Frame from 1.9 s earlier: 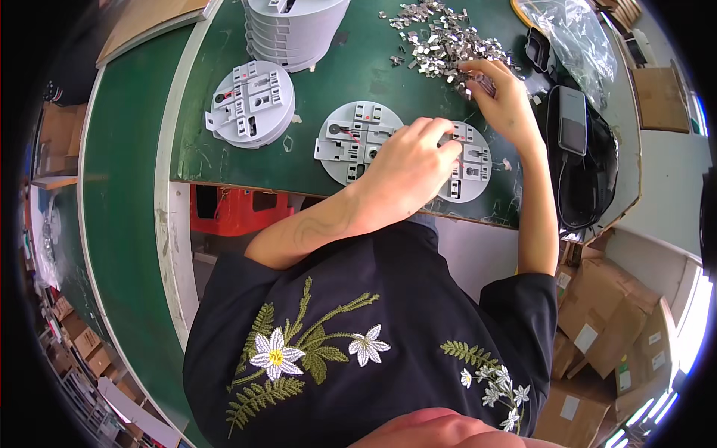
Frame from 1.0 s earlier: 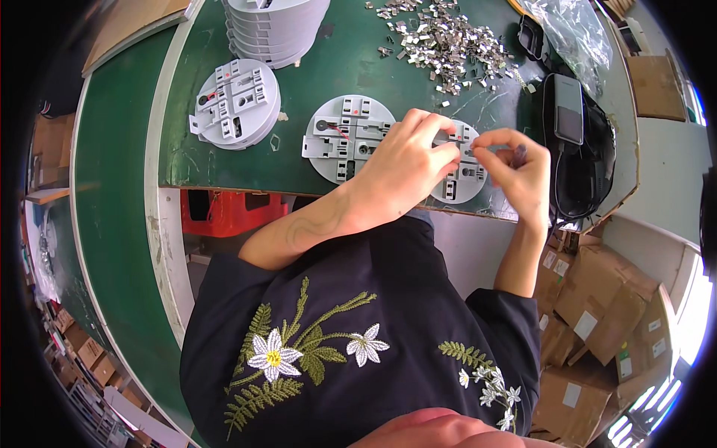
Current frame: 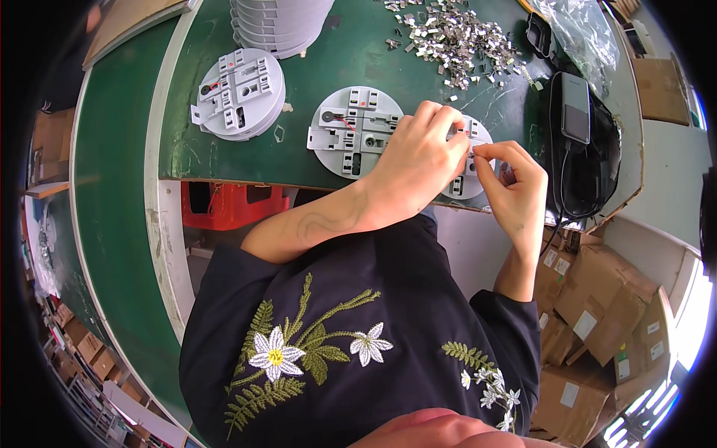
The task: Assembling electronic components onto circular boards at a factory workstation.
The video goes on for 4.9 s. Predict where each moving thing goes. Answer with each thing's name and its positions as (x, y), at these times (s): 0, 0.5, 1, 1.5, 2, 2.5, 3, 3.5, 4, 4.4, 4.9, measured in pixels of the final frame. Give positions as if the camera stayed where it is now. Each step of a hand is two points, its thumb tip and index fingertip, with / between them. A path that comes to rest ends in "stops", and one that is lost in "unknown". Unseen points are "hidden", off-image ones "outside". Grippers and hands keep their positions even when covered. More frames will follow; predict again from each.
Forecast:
round grey plastic board: (455, 157) (455, 157) (451, 157) (452, 157) (451, 156) (457, 157) (453, 158) (454, 157) (237, 85) stops
round grey plastic board: (357, 132) (357, 132) (357, 132) (357, 132) (357, 132) (357, 132) (357, 132) (357, 132) (357, 132) (361, 134) (409, 153)
small screwdriver with translucent purple handle: (505, 171) (505, 156) (483, 155) (482, 160) (474, 161) (525, 155) (520, 157) (532, 153) (541, 148) (472, 102) (496, 149)
left hand: (456, 153)/(461, 148) (460, 150)/(463, 142) (450, 148)/(452, 142) (451, 148)/(454, 143) (449, 147)/(453, 143) (461, 183)/(465, 116) (458, 197)/(464, 113) (456, 196)/(465, 110) (263, 116)/(204, 52) (356, 179)/(365, 95) (415, 177)/(412, 118)
right hand: (480, 165)/(477, 155) (481, 160)/(480, 152) (476, 156)/(468, 149) (482, 162)/(469, 147) (473, 158)/(465, 151) (570, 131)/(545, 171) (520, 142)/(517, 166) (585, 145)/(566, 173) (550, 110)/(545, 143) (461, 103)/(457, 92) (459, 141)/(449, 126)

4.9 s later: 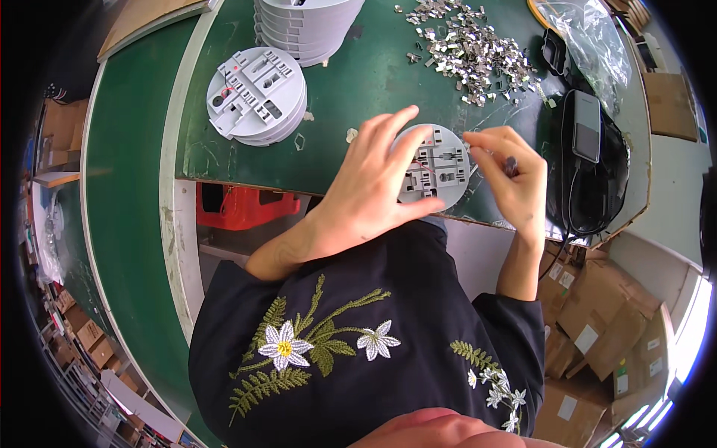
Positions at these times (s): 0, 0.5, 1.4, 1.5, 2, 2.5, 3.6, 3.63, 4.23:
small screwdriver with translucent purple handle: (510, 167) (486, 188) (477, 188) (476, 187) (454, 179) (455, 183) (452, 180) (452, 180) (522, 157)
left hand: (431, 191)/(431, 134) (423, 171)/(428, 163) (425, 170)/(429, 164) (424, 171)/(429, 163) (414, 168)/(417, 159) (413, 168)/(415, 160) (415, 166)/(418, 157) (414, 166)/(417, 157) (425, 165)/(429, 160)
right hand: (474, 158)/(466, 142) (450, 177)/(449, 167) (446, 175)/(447, 168) (446, 175)/(446, 168) (444, 167)/(436, 159) (446, 169)/(437, 163) (445, 174)/(432, 162) (445, 174)/(433, 163) (501, 137)/(498, 174)

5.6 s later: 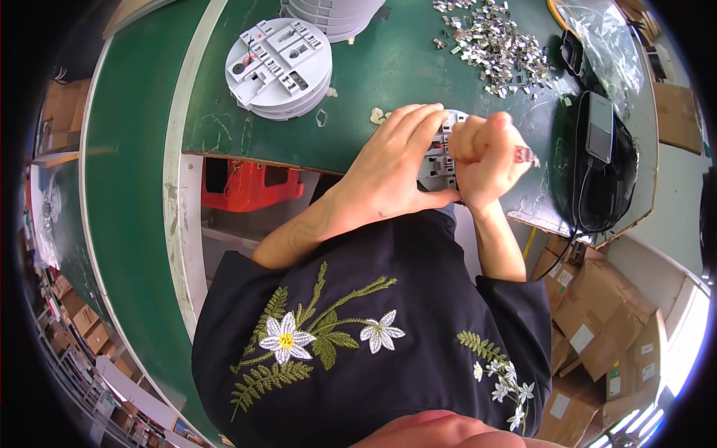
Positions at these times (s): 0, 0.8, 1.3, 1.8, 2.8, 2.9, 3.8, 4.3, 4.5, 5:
round grey plastic board: (441, 155) (268, 56) stops
round grey plastic board: hidden outside outside (433, 120) (447, 157) stops
small screwdriver with translucent purple handle: (510, 155) (548, 159) (563, 165) (493, 97) (509, 167) (510, 170) (505, 171) (478, 157) (469, 156) (454, 155)
left hand: (446, 192)/(449, 113) (284, 88)/(234, 5) (388, 8)/outside (424, 164)/(453, 70) (443, 158)/(452, 146) (443, 158)/(451, 149) (444, 157)/(449, 153) (434, 156)/(441, 148) (431, 156)/(437, 147) (432, 153)/(435, 145)
right hand: (497, 115)/(485, 161) (582, 142)/(562, 165) (552, 132)/(541, 147) (488, 98)/(488, 87) (474, 161)/(474, 151) (472, 164)/(473, 154) (468, 167)/(469, 159) (463, 162)/(459, 152) (462, 160)/(457, 152) (461, 157)/(453, 147)

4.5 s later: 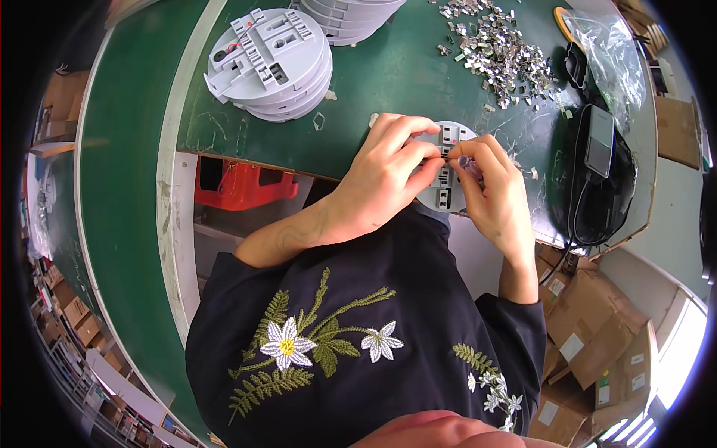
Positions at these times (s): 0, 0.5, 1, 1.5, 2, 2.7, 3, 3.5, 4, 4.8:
round grey plastic board: (440, 167) (442, 166) (442, 166) (443, 168) (446, 165) (442, 167) (443, 164) (445, 168) (267, 41) hidden
round grey plastic board: outside outside outside outside outside outside outside outside outside (471, 25)
small screwdriver with translucent purple handle: (468, 166) (453, 164) (465, 163) (497, 168) (532, 158) (513, 172) (509, 173) (553, 187) (552, 189) (500, 112)
left hand: (430, 164)/(437, 155) (431, 162)/(435, 154) (431, 158)/(436, 151) (434, 158)/(441, 147) (441, 162)/(452, 157) (435, 187)/(456, 149) (435, 188)/(453, 152) (435, 203)/(461, 133) (282, 85)/(238, 1) (446, 99)/outside
right hand: (461, 169)/(456, 161) (461, 167)/(453, 156) (460, 168)/(455, 156) (473, 160)/(467, 151) (509, 152)/(500, 165) (533, 140)/(507, 182) (513, 139)/(485, 183) (599, 172)/(566, 206) (581, 165)/(559, 200) (492, 113)/(492, 101)

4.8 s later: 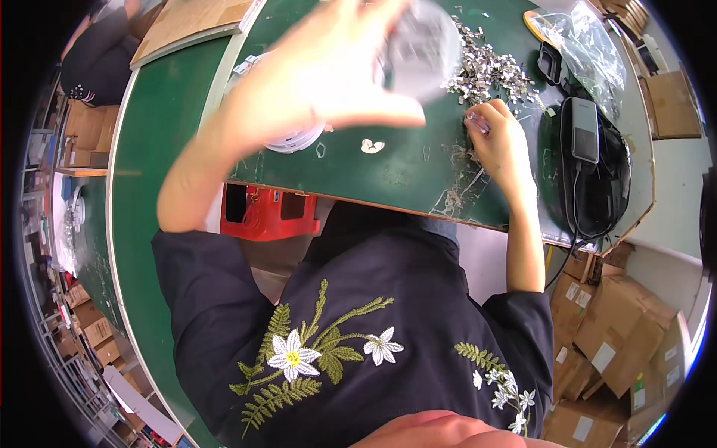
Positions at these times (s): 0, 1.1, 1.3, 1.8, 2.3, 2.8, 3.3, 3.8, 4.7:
round grey plastic board: (412, 50) (432, 176) (433, 176) stops
small screwdriver with translucent purple handle: (478, 122) (500, 168) (496, 171) (490, 164) (491, 163) (476, 175) (463, 179) (459, 189) (529, 152)
left hand: (407, 117)/(407, 17) (429, 166)/(427, 157) (436, 173)/(436, 169) (439, 170)/(438, 165) (445, 171)/(442, 165) (433, 175)/(436, 167) (428, 178)/(432, 170) unknown
right hand: (471, 125)/(470, 113) (461, 173)/(458, 162) (459, 171)/(458, 166) (454, 167)/(458, 174) (457, 165)/(461, 173) (458, 175)/(456, 170) (456, 180)/(446, 170) (460, 184)/(443, 172) (511, 129)/(503, 152)

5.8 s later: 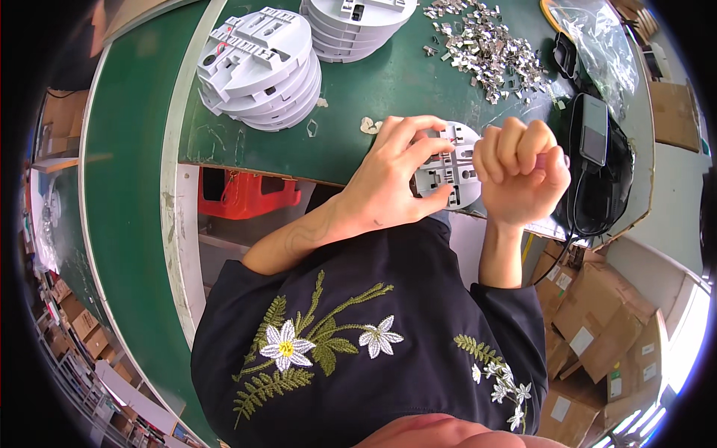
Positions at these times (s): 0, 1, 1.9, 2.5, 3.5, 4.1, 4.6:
small screwdriver with translucent purple handle: (532, 162) (503, 115) (499, 152) (495, 147) (462, 168) (445, 179) (460, 181)
left hand: (439, 191)/(450, 152) (437, 212)/(457, 134) (452, 160)/(457, 150) (451, 160)/(457, 153) (438, 158)/(445, 150) (435, 161)/(440, 153) (434, 165)/(439, 155)
right hand: (527, 129)/(516, 171) (492, 110)/(492, 101) (478, 153)/(477, 149) (474, 154)/(472, 152) (464, 168)/(460, 156) (466, 174)/(456, 161) (462, 175)/(453, 163)

